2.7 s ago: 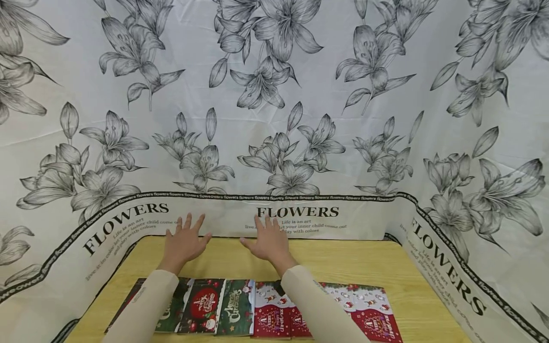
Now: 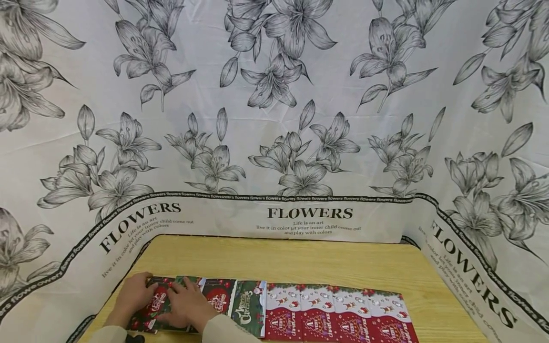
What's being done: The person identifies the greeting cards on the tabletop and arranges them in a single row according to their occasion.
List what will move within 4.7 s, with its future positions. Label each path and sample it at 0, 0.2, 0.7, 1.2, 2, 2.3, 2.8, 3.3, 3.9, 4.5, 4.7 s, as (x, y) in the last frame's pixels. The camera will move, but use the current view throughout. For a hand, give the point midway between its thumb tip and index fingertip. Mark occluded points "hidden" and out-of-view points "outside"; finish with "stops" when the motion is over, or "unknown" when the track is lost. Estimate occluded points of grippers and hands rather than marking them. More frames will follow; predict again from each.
dark Christmas card with red ornament: (154, 304) (154, 304) (155, 304) (155, 303) (146, 305) (145, 304) (148, 302) (152, 298) (158, 293) (168, 281) (173, 276)
left hand: (163, 280) (164, 280) (166, 279) (160, 278) (151, 275) (149, 275) (151, 275) (154, 272) (160, 269) (166, 274) (168, 277)
right hand: (170, 303) (171, 303) (172, 305) (173, 304) (174, 293) (174, 290) (175, 284) (179, 277) (185, 272) (197, 262) (202, 258)

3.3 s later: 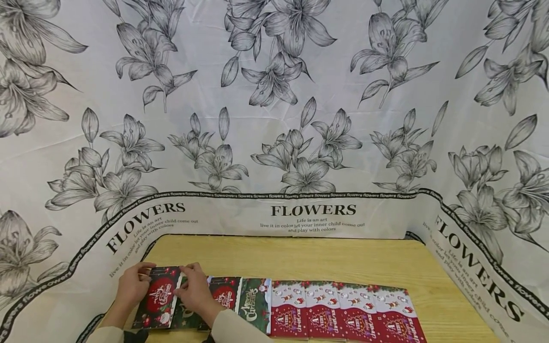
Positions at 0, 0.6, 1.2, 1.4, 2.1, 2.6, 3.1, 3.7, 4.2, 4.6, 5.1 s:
dark Christmas card with red ornament: (159, 296) (164, 291) (175, 279) (179, 275) (187, 267) (186, 259) (187, 259) (189, 252) (192, 248) stops
left hand: (160, 271) (166, 268) (172, 273) (174, 276) (176, 278) (175, 272) (176, 269) (177, 265) (179, 260) stops
right hand: (185, 276) (191, 271) (202, 261) (207, 257) (212, 253) (203, 265) (201, 273) (204, 265) (208, 260) stops

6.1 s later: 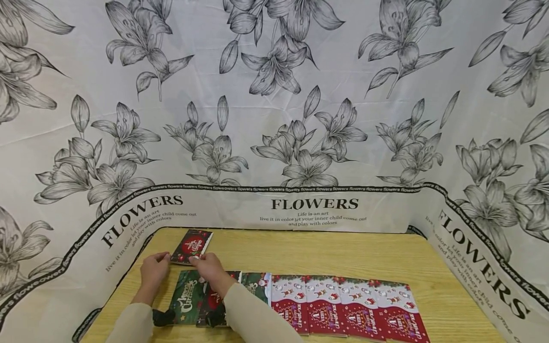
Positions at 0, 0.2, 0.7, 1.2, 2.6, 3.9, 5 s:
left hand: (177, 253) (178, 254) (180, 256) (180, 256) (216, 266) (223, 272) (222, 273)
right hand: (204, 258) (203, 256) (202, 256) (200, 256) (242, 257) (247, 275) (248, 276)

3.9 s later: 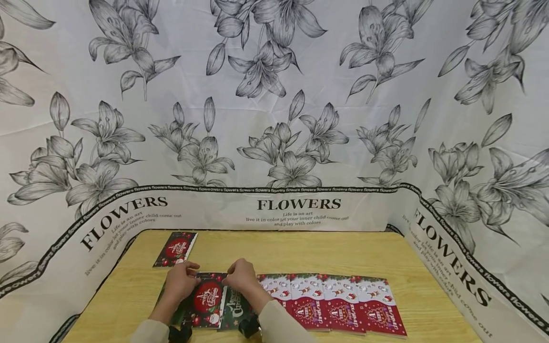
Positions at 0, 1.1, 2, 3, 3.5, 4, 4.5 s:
dark Christmas card with red ornament: (207, 299) (209, 299) (210, 296) (210, 288) (218, 273) (225, 264) (226, 265)
right hand: (233, 275) (234, 276) (234, 271) (232, 267) (242, 254) (249, 246) (250, 247)

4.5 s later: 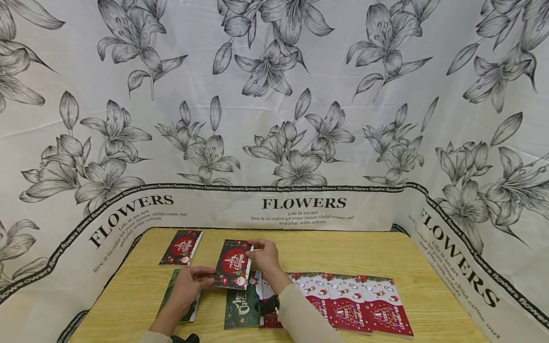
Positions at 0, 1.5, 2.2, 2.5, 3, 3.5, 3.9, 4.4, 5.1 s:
dark Christmas card with red ornament: (232, 263) (223, 256) (218, 249) (213, 247) (208, 245) stops
left hand: (222, 274) (213, 269) (208, 261) (204, 258) (197, 256) stops
right hand: (256, 246) (243, 268) (238, 261) (233, 259) (227, 258) stops

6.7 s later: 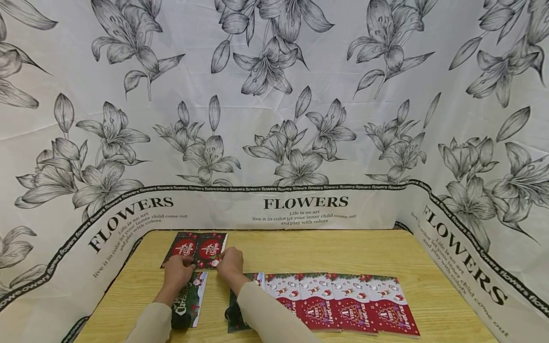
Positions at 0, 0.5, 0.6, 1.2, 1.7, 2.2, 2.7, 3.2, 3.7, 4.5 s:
left hand: (203, 262) (203, 262) (203, 262) (204, 262) (204, 262) (200, 260) (189, 264) (184, 271) (185, 273) (186, 277)
right hand: (229, 259) (229, 260) (230, 260) (228, 261) (229, 261) (230, 259) (221, 264) (215, 272) (213, 276) (214, 277)

